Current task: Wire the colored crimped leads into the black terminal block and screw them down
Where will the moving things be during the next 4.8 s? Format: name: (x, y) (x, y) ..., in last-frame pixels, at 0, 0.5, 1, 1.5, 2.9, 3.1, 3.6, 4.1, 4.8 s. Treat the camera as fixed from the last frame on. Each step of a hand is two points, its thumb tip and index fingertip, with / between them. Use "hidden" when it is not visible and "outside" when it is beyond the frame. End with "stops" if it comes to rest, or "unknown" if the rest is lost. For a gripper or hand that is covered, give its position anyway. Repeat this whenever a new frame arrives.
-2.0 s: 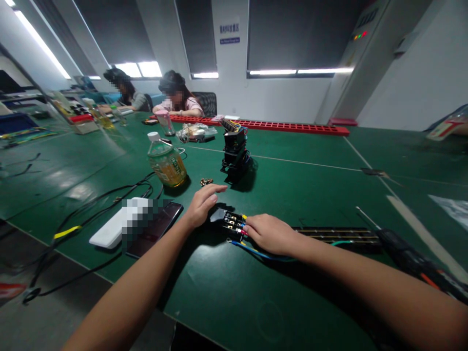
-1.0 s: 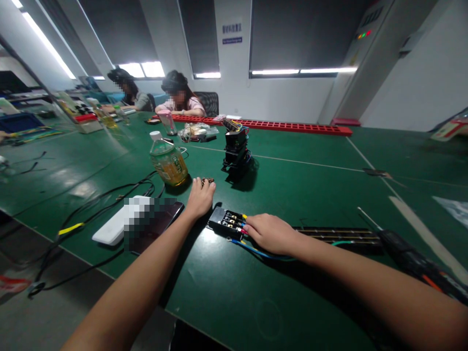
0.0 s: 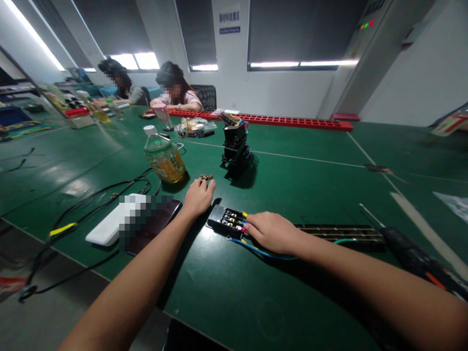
left hand: (214, 182)/(213, 185) (214, 183)/(212, 190) (210, 193)/(212, 197) (211, 189)/(213, 193) (222, 196)/(226, 193) (223, 198)/(228, 194) (229, 204)/(233, 202) (235, 210)/(239, 209) (239, 214)/(240, 214)

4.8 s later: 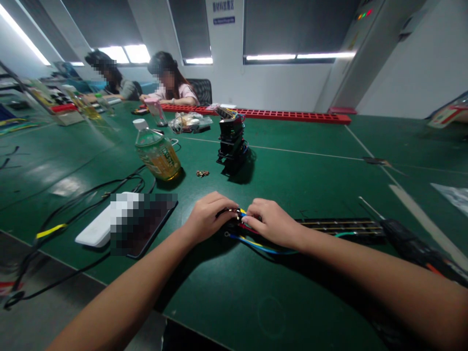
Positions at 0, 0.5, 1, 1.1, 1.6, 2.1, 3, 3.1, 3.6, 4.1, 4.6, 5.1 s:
left hand: (236, 210)/(238, 210) (237, 211)/(236, 212) (238, 211)/(237, 213) (238, 211)/(237, 214) (239, 213)/(238, 215) (240, 214)/(239, 214) (232, 222)/(235, 210) (231, 224)/(235, 211) (227, 224)/(234, 212) stops

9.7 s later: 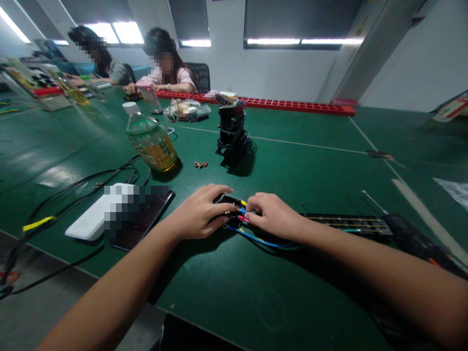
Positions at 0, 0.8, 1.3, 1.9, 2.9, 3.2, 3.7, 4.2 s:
black and orange cordless drill: (422, 246) (422, 246) (422, 246) (422, 246) (422, 246) (422, 246) outside outside
bunch of colored crimped leads: (248, 226) (248, 225) (248, 225) (265, 226) stops
right hand: (248, 214)/(250, 216) (247, 215)/(249, 216) (248, 218)/(252, 212) (300, 295)/(292, 294) (389, 322)/(374, 303) (398, 317)/(408, 298) (388, 313)/(424, 288) (467, 347)/outside

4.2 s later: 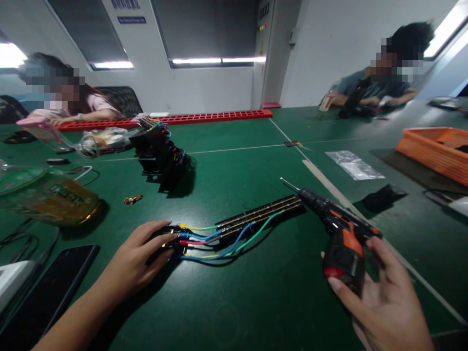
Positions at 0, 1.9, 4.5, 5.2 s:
black and orange cordless drill: (341, 232) (340, 201) (280, 206) (274, 213)
black terminal block: (173, 241) (189, 255) (187, 260) (189, 260)
left hand: (168, 249)/(176, 237) (183, 262)/(196, 251) (185, 266)/(193, 254) (187, 267)/(195, 253)
right hand: (332, 277)/(368, 238) (338, 241)/(324, 226) (208, 263)/(216, 245) (188, 274)/(208, 234)

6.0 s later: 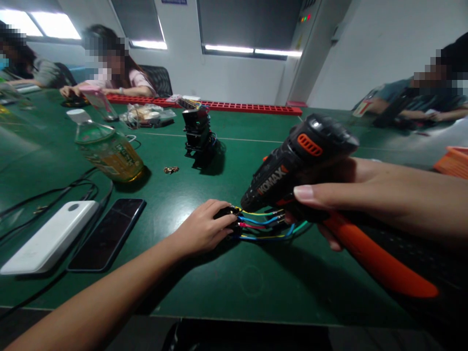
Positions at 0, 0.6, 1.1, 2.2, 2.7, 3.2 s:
black and orange cordless drill: (328, 185) (327, 186) (322, 186) hidden (323, 177) (323, 175)
right hand: (301, 200)/(279, 195) (292, 198)/(277, 198) (291, 205)/(276, 202) unknown

